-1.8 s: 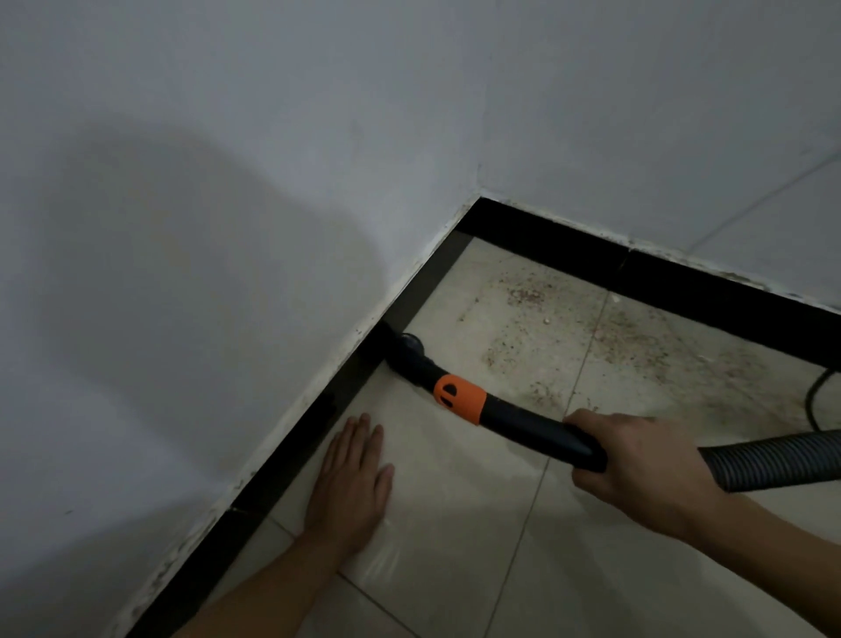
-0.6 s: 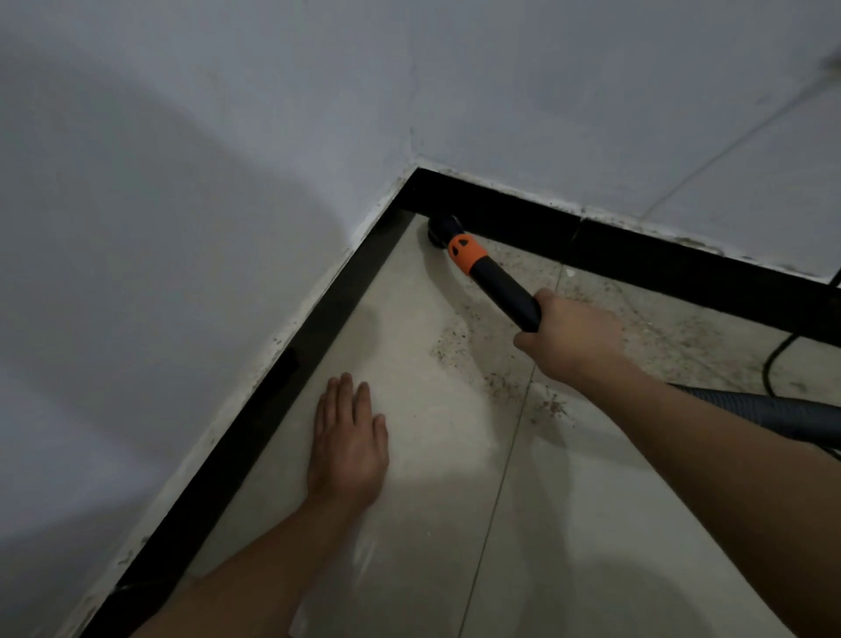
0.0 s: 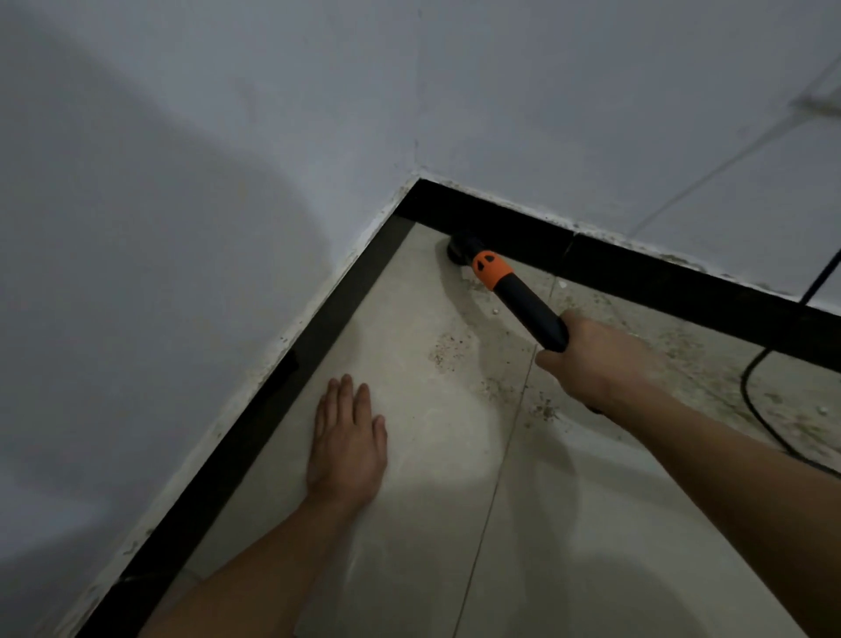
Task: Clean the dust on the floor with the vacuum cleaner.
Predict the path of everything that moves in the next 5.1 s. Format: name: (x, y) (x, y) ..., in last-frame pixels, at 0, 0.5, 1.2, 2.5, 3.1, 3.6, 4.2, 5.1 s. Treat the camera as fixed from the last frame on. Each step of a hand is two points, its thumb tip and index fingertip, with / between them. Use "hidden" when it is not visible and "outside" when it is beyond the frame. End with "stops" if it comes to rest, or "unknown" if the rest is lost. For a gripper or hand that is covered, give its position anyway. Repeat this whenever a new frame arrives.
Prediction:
black vacuum hose with orange-trimmed handle and nozzle: (530, 310) (525, 312) (715, 371) (812, 565) (704, 509) (670, 419) (594, 350) (665, 434)
left hand: (375, 416)/(359, 389) (372, 419)/(356, 395) (375, 421)/(357, 394) (402, 466)/(392, 434) stops
right hand: (539, 351)/(554, 337) (513, 340)/(531, 325) (691, 402)/(705, 402) (784, 609)/(810, 600) (691, 547)/(715, 539) (654, 452)/(680, 447) (578, 382)/(598, 371) (649, 476)/(668, 461)

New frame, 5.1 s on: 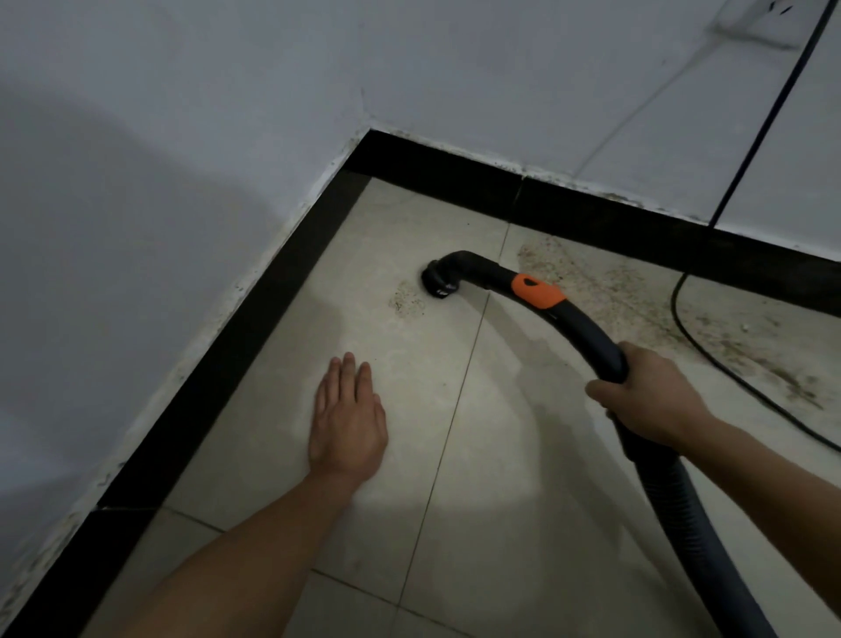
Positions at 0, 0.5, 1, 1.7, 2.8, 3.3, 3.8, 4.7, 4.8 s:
black vacuum hose with orange-trimmed handle and nozzle: (599, 350) (594, 359) (589, 417) (832, 539) (667, 345) (725, 366) (650, 331) (731, 383) (764, 409)
left hand: (372, 397)/(359, 371) (372, 398)/(359, 367) (300, 427)/(293, 396) (440, 394)/(433, 374) (452, 394)/(439, 370) stops
right hand: (587, 388)/(602, 373) (583, 395)/(599, 378) (586, 456)/(597, 430) (813, 580)/outside (642, 352)/(663, 366) (699, 386)/(718, 390) (629, 350)/(649, 349) (705, 404)/(728, 405) (737, 435)/(761, 436)

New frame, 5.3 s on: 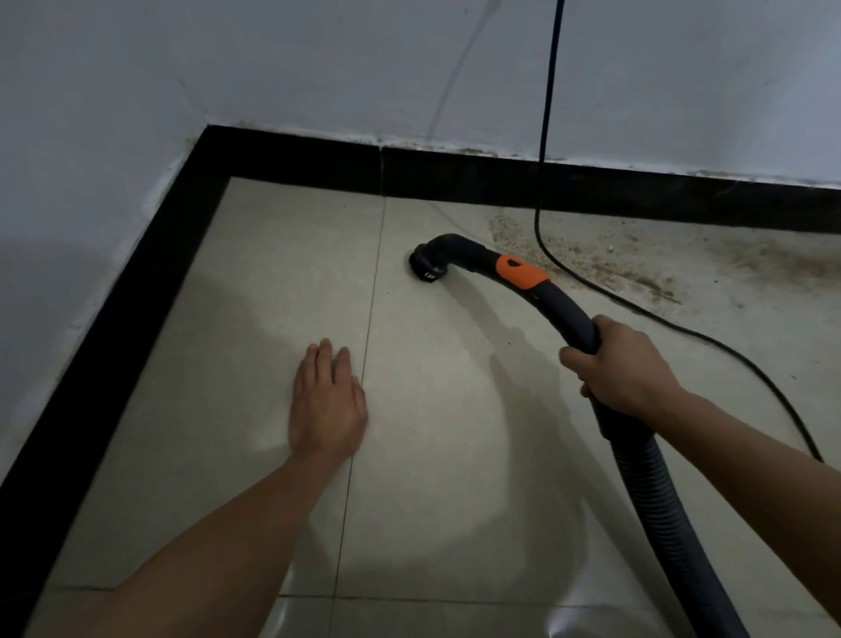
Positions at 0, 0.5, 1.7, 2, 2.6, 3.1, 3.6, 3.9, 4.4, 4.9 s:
black vacuum hose with orange-trimmed handle and nozzle: (573, 324) (670, 355) (470, 251) (449, 247) (779, 472) (693, 375) (646, 293) (609, 285) (679, 297) (636, 301)
left hand: (350, 382)/(338, 356) (342, 391)/(336, 359) (350, 389)/(341, 362) (346, 387)/(338, 359) (405, 376)/(394, 353) (453, 375)/(444, 350) stops
right hand: (562, 352)/(577, 345) (659, 392)/(680, 381) (466, 277)/(486, 267) (439, 264)/(459, 259) (759, 517)/(764, 511) (669, 405)/(691, 399) (624, 319)/(636, 316) (590, 310)/(599, 306) (658, 329)/(669, 323) (621, 332)/(630, 325)

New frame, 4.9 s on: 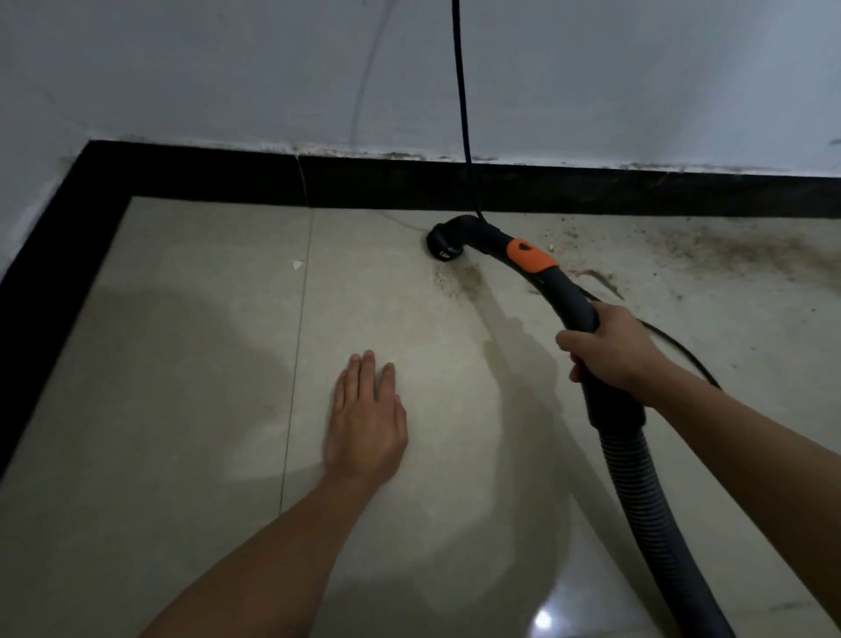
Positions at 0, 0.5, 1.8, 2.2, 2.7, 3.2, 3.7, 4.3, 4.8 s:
black vacuum hose with orange-trimmed handle and nozzle: (573, 308) (608, 345) (494, 284) (619, 378) outside (801, 467) (696, 385) (723, 435) (796, 529)
left hand: (392, 400)/(382, 369) (392, 401)/(382, 370) (392, 398)/(383, 366) (387, 402)/(379, 375) (452, 412)/(443, 378) (463, 411)/(446, 385) (460, 410)/(445, 385) stops
right hand: (561, 342)/(569, 333) (592, 380)/(602, 372) (482, 316)/(492, 303) (609, 420)/(618, 403) outside (763, 499)/(776, 497) (674, 422)/(685, 411) (697, 472)/(708, 458) (778, 572)/(783, 551)

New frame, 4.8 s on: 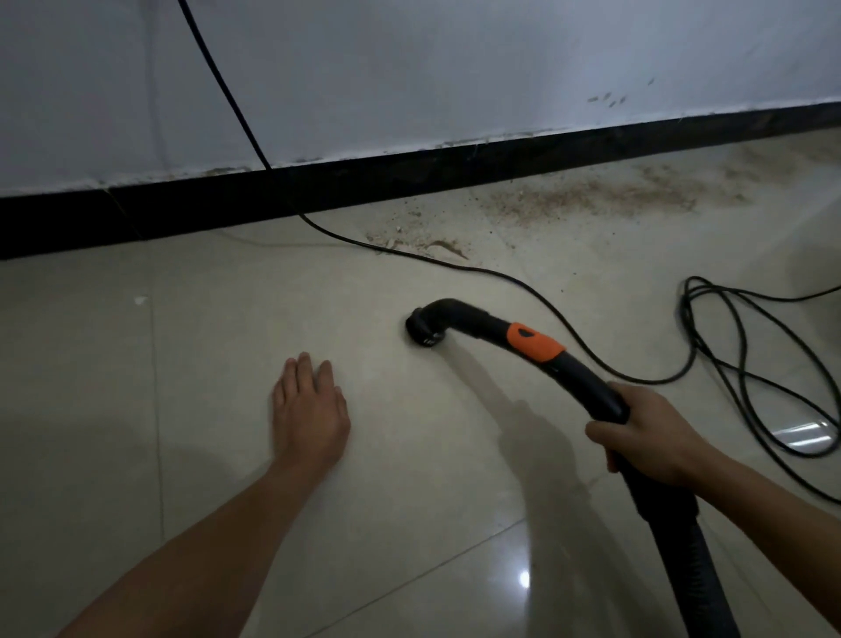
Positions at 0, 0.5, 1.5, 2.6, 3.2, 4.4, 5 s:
black vacuum hose with orange-trimmed handle and nozzle: (594, 396) (625, 320) (656, 385) (519, 257) (433, 250) (519, 241) (488, 262)
right hand: (590, 433)/(590, 416) (611, 354)/(618, 359) (647, 425)/(647, 410) (507, 289)/(517, 283) (425, 282)/(435, 276) (512, 280)/(522, 273) (485, 297)/(490, 289)

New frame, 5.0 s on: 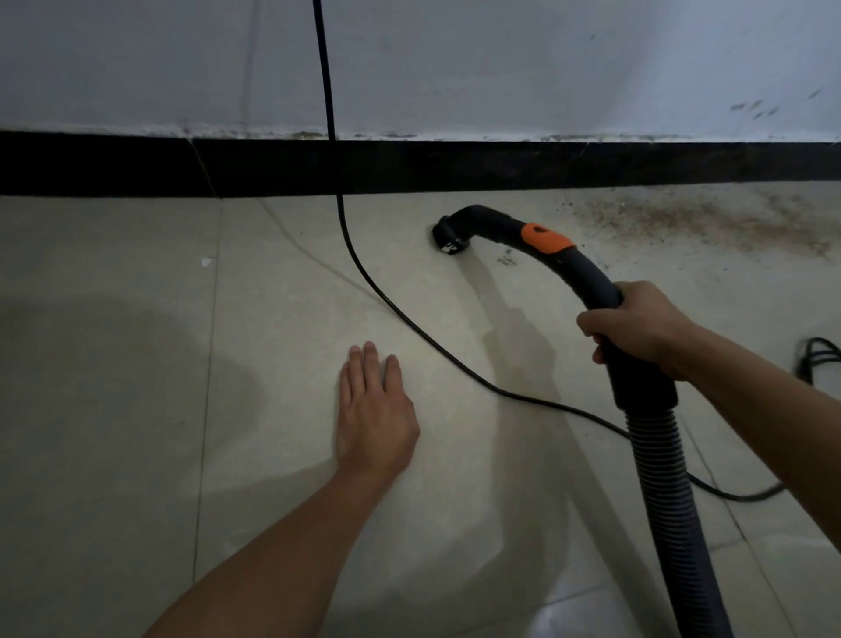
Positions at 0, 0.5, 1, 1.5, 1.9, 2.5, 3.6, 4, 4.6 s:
black vacuum hose with orange-trimmed handle and nozzle: (594, 288) (676, 374) (638, 298) (630, 291) (826, 451) (831, 446) (693, 269) (678, 262) (674, 257)
left hand: (394, 397)/(383, 366) (392, 398)/(382, 367) (394, 399)/(383, 367) (397, 400)/(383, 375) (446, 365)/(432, 352) (551, 320)/(537, 300) (543, 321)/(533, 300) stops
right hand: (582, 328)/(590, 319) (655, 414)/(666, 406) (616, 337)/(629, 332) (616, 329)/(626, 317) (804, 490)/(818, 482) (799, 450)/(805, 454) (672, 278)/(681, 280) (657, 270)/(668, 272) (659, 272)/(671, 270)

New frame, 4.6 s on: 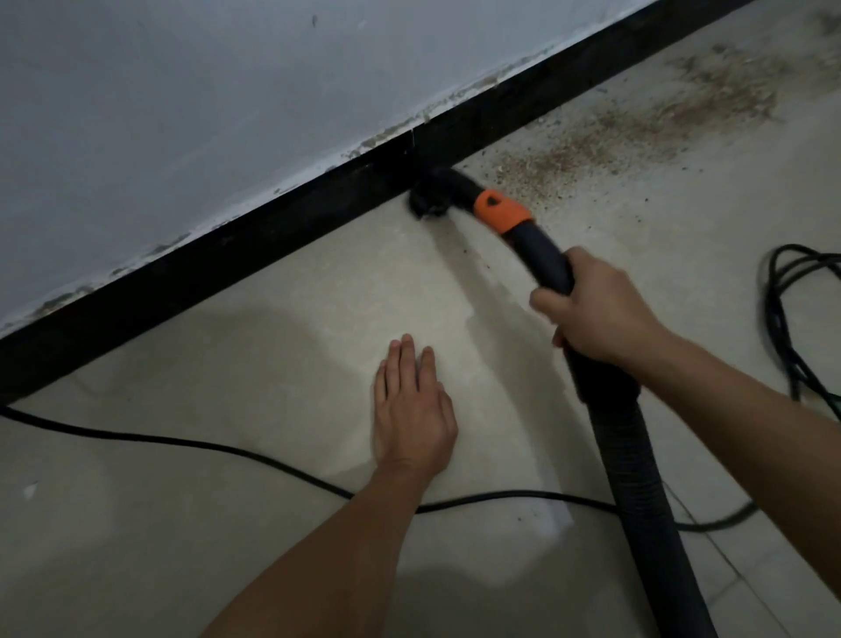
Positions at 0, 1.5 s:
black vacuum hose with orange-trimmed handle and nozzle: (548, 264) (567, 334)
right hand: (534, 293)/(551, 280) (558, 366)/(571, 349)

